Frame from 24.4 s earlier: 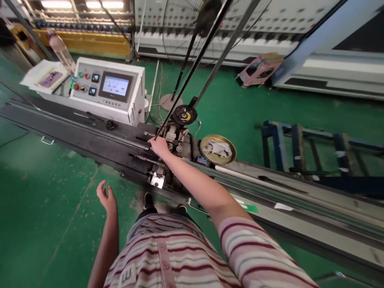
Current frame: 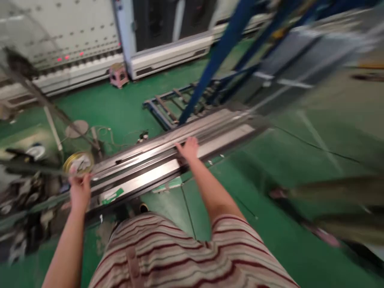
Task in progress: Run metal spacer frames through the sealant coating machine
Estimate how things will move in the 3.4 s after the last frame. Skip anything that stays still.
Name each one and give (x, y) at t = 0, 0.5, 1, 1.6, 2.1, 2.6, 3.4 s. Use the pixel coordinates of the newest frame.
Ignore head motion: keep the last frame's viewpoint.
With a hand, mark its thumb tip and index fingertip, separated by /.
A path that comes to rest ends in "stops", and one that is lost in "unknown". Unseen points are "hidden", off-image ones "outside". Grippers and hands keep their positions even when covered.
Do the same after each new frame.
rectangular metal spacer frame: (162, 154) (147, 161) (88, 186) (29, 212) (64, 193) (15, 219) outside
right hand: (177, 144)/(190, 139) (166, 149)/(179, 144) (120, 172)/(132, 168) (61, 200)/(74, 193) (104, 167)/(121, 161) (71, 181)/(71, 185) outside

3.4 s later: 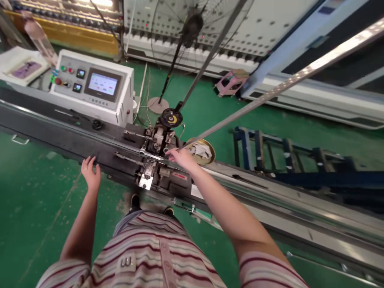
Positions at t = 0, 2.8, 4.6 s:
rectangular metal spacer frame: (150, 155) outside (192, 159)
left hand: (98, 165)/(95, 158) (379, 201)/(383, 179) unknown
right hand: (171, 152)/(166, 154) outside (265, 168)/(258, 173)

